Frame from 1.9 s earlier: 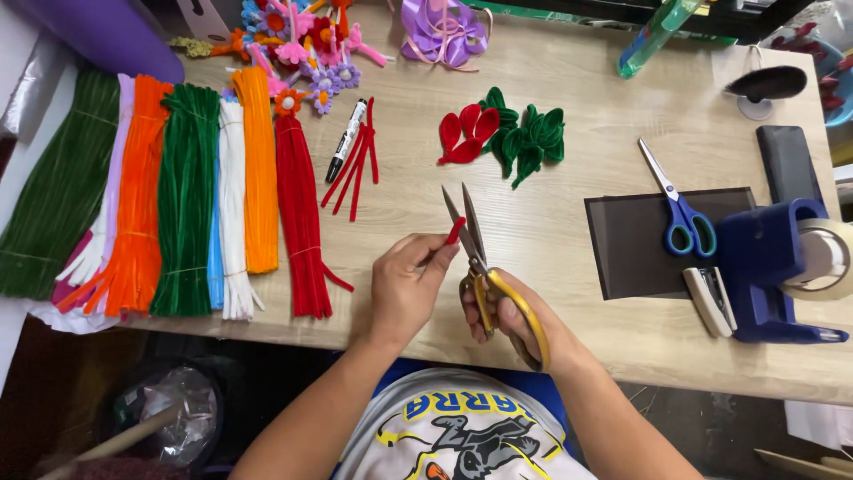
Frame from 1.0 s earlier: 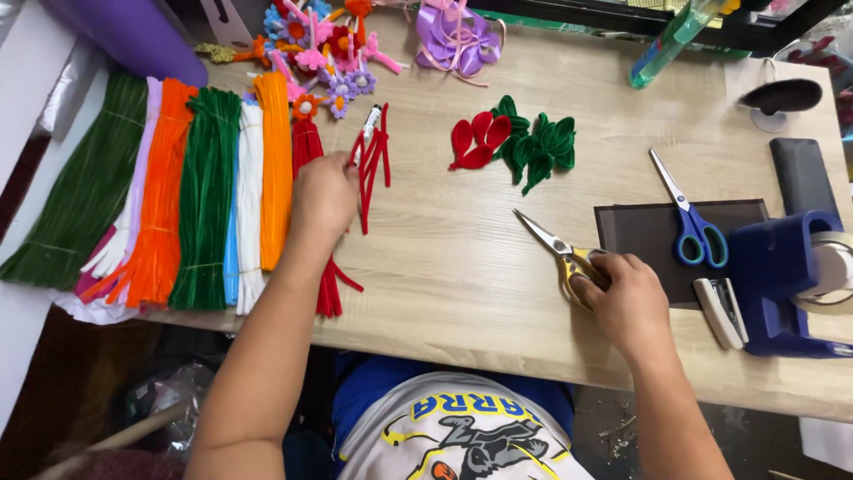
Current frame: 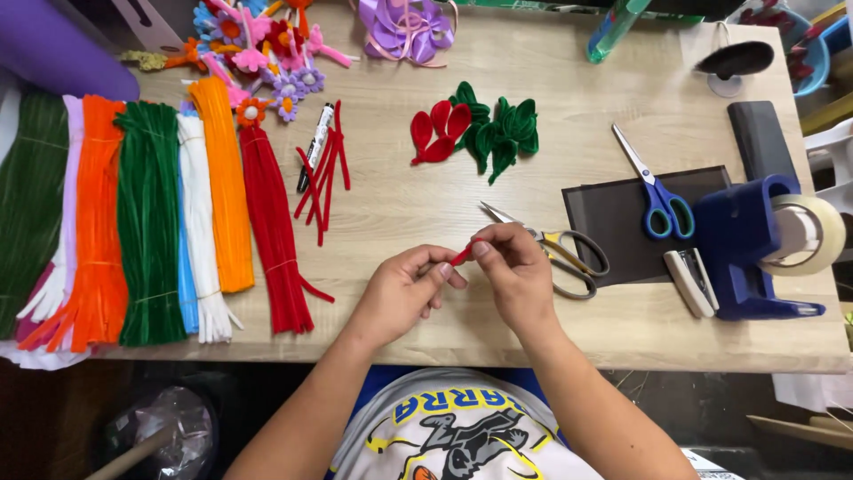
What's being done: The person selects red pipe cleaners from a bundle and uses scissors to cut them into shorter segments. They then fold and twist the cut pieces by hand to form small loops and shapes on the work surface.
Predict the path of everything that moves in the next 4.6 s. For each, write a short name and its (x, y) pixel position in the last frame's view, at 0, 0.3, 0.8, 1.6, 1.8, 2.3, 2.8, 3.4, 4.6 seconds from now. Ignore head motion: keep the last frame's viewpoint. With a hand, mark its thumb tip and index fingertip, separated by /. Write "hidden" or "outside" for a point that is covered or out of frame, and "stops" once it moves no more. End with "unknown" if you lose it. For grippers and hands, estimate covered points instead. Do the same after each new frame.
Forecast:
short red pipe cleaner piece: (462, 255) (462, 248) (468, 260) (501, 253) (502, 248) (471, 302) (476, 305) (447, 247) (437, 245)
left hand: (447, 268)/(459, 259) (447, 265)/(457, 259) (455, 268)/(466, 264) (461, 302)/(442, 253) (449, 277)/(449, 265) (451, 269)/(454, 250) (452, 266)/(454, 255) (420, 230)/(422, 223) (409, 233)/(413, 231)
right hand: (478, 243)/(480, 237) (488, 239)/(487, 232) (487, 245)/(491, 245) (554, 221)/(557, 221) (557, 220)/(561, 218) (465, 268)/(474, 255) (462, 267)/(472, 256) (470, 262)/(476, 245) (460, 257)/(462, 251)

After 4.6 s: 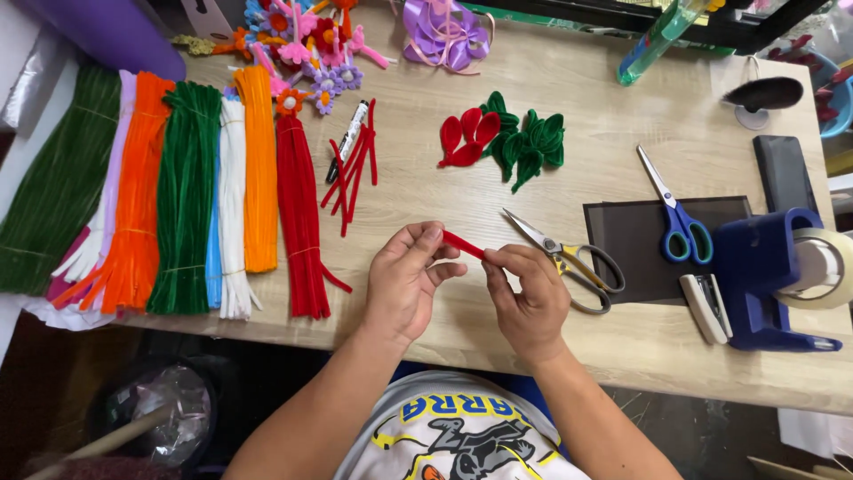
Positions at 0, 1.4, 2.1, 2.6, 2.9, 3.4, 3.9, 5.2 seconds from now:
short red pipe cleaner piece: (464, 245) (443, 257) (459, 281) (412, 264) (406, 264) (426, 271) (431, 272) (407, 255)
short red pipe cleaner piece: (341, 181) (470, 239) (494, 266) (487, 251) (493, 250) (485, 291) (492, 304) (472, 248)
left hand: (437, 231)/(440, 230) (458, 260)/(454, 255) (483, 288)/(481, 288) (433, 257)/(445, 255) (437, 256)/(442, 246) (468, 273)/(469, 247) (474, 282)/(477, 268) (446, 240)/(445, 239)
right hand: (486, 258)/(488, 252) (489, 235)/(479, 226) (504, 244)/(512, 239) (561, 233)/(565, 228) (564, 235)/(569, 228) (488, 273)/(494, 255) (482, 280)/(497, 269) (491, 257)/(498, 248)

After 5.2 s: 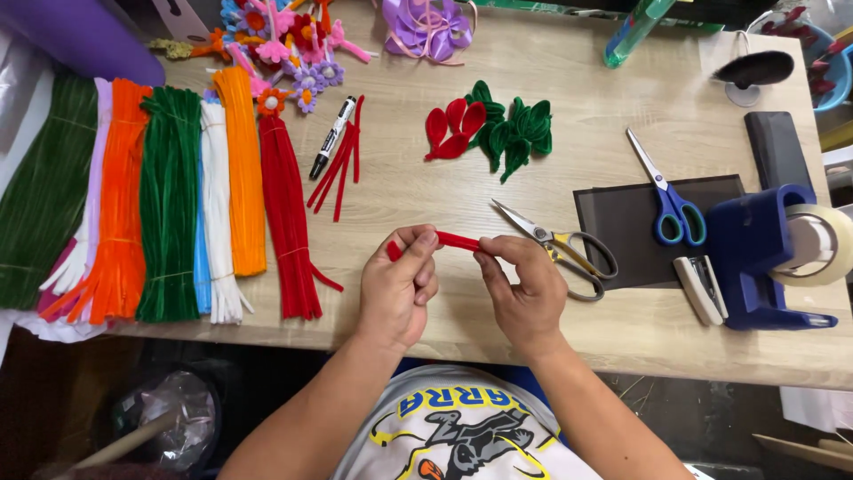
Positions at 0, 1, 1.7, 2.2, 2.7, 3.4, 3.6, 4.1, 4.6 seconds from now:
short red pipe cleaner piece: (393, 251) hidden (419, 260) (422, 277) (407, 264) (382, 245) (395, 250) (417, 262) (401, 235)
short red pipe cleaner piece: (457, 241) hidden (425, 256) (427, 273) (412, 260) (388, 243) (401, 248) (424, 258) (407, 231)
short red pipe cleaner piece: (343, 179) (343, 170) (461, 237) (466, 252) (469, 241) (476, 233) (482, 261) (465, 309) (458, 255)
left hand: (432, 234)/(431, 233) (344, 191)/(329, 188) (439, 267)/(441, 267) (442, 275)/(443, 266) (432, 256)/(433, 247) (410, 239)/(416, 231) (432, 251)/(433, 239) (459, 274)/(462, 255) (441, 242)/(435, 226)
right hand: (477, 249)/(483, 240) (473, 263)/(471, 252) (485, 209)/(482, 194) (500, 220)/(497, 214) (527, 227)/(524, 220) (544, 226)/(540, 213) (547, 228)/(547, 211) (465, 278)/(481, 262) (472, 269)/(482, 249)

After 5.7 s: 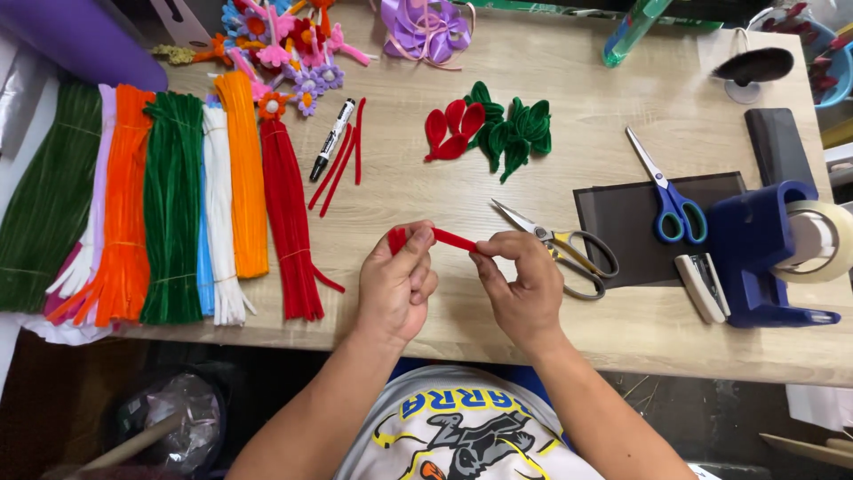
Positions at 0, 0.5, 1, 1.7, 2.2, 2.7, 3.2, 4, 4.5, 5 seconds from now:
short red pipe cleaner piece: (396, 240) (409, 242) (424, 266) (428, 253) (421, 255) (409, 239) (401, 227) (407, 237) (439, 258) (484, 247)
short red pipe cleaner piece: (401, 236) (414, 239) (430, 269) (437, 252) (431, 265) (446, 252) (445, 240) (424, 191) (427, 194) (433, 217)
short red pipe cleaner piece: (454, 240) (465, 235) (486, 245) (477, 244) (476, 260) (463, 263) (458, 264) (454, 250) (463, 254) (450, 274)
left hand: (426, 230)/(428, 226) (434, 234)/(435, 230) (431, 237)/(440, 230) (451, 249)/(453, 248) (431, 226)/(440, 220) (446, 220)/(445, 211) (439, 203)/(439, 194) (443, 217)/(449, 222) (443, 223)/(459, 219) (450, 254)/(454, 250)
right hand: (473, 252)/(482, 246) (485, 243)/(484, 242) (502, 243)/(513, 240) (492, 236)/(496, 232) (482, 254)/(488, 244) (460, 261)/(461, 247) (446, 271)/(455, 272) (450, 272)/(455, 275) (445, 270)/(451, 257) (497, 242)/(500, 234)

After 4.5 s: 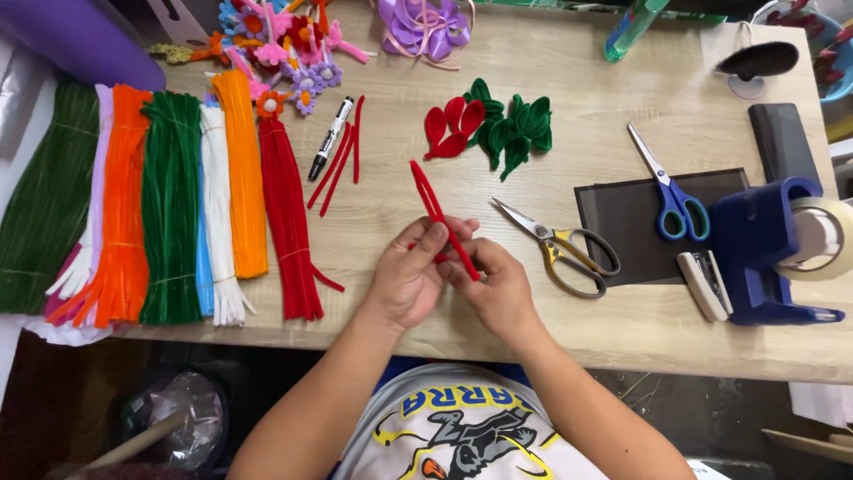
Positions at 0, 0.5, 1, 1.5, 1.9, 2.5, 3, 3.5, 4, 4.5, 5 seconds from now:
short red pipe cleaner piece: (439, 257) (484, 246) (487, 256) (473, 251) (455, 285) (455, 286) (467, 281) (461, 285) (469, 285) (468, 273) (464, 283)
short red pipe cleaner piece: (426, 193) (433, 216) (457, 232) (458, 230) (441, 235) (440, 228) (428, 243) (422, 244) (428, 246) (435, 221) (442, 217)
short red pipe cleaner piece: (462, 253) (449, 274) (442, 293) (445, 296) (451, 297) (453, 294) (468, 291) (456, 287) (464, 286) (464, 279) (461, 292)
left hand: (443, 223)/(459, 218) (450, 254)/(454, 250) (460, 278)/(462, 272) (466, 276)/(465, 273) (465, 274)/(461, 273) (458, 269)/(458, 259) (456, 272)/(456, 251) (445, 273)/(446, 259) (458, 276)/(458, 258) (461, 261)/(455, 264) (460, 259)/(453, 265)
right hand: (445, 269)/(451, 256) (497, 241)/(500, 233) (488, 254)/(495, 242) (471, 255)/(486, 231) (468, 265)/(464, 244) (467, 271)/(463, 255) (469, 280)/(459, 267) (470, 288)/(458, 310) (477, 288)/(465, 312) (470, 277)/(462, 292) (472, 273)/(458, 300)

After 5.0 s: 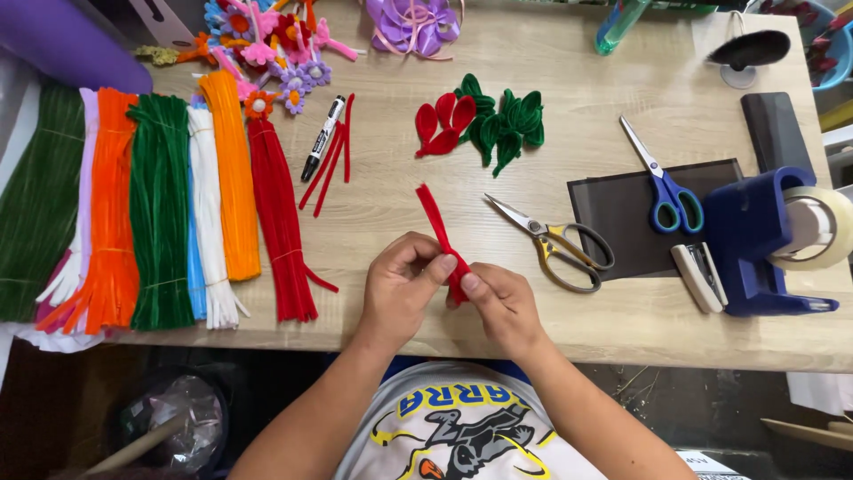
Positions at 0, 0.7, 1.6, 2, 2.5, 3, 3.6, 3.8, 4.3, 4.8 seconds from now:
short red pipe cleaner piece: (457, 280) (455, 270) (453, 307) (447, 320) (444, 347) (441, 340) (438, 333) (447, 312) (467, 267) (463, 269)
short red pipe cleaner piece: (433, 215) (432, 209) (489, 252) (490, 269) (499, 300) (469, 249) (492, 295) (482, 257) (479, 233) (497, 222)
short red pipe cleaner piece: (454, 289) (451, 274) (446, 310) (440, 321) (436, 346) (433, 339) (430, 331) (440, 312) (463, 270) (458, 271)
left hand: (452, 256)/(445, 263) (453, 246)/(461, 252) (471, 287)/(467, 294) (467, 284)/(466, 297) (480, 320)/(473, 325) (460, 288)/(455, 290) (473, 316)/(465, 323) (465, 292)/(455, 298) (469, 274)/(472, 283) (452, 273)/(443, 294)
right hand: (465, 270)/(451, 297) (449, 273)/(446, 299) (465, 278)/(469, 271) (475, 289)/(471, 280) (484, 312)/(471, 302) (473, 279)/(477, 280) (471, 304)/(480, 292) (474, 293)/(479, 290) (481, 267)/(479, 263) (482, 255)/(483, 256)

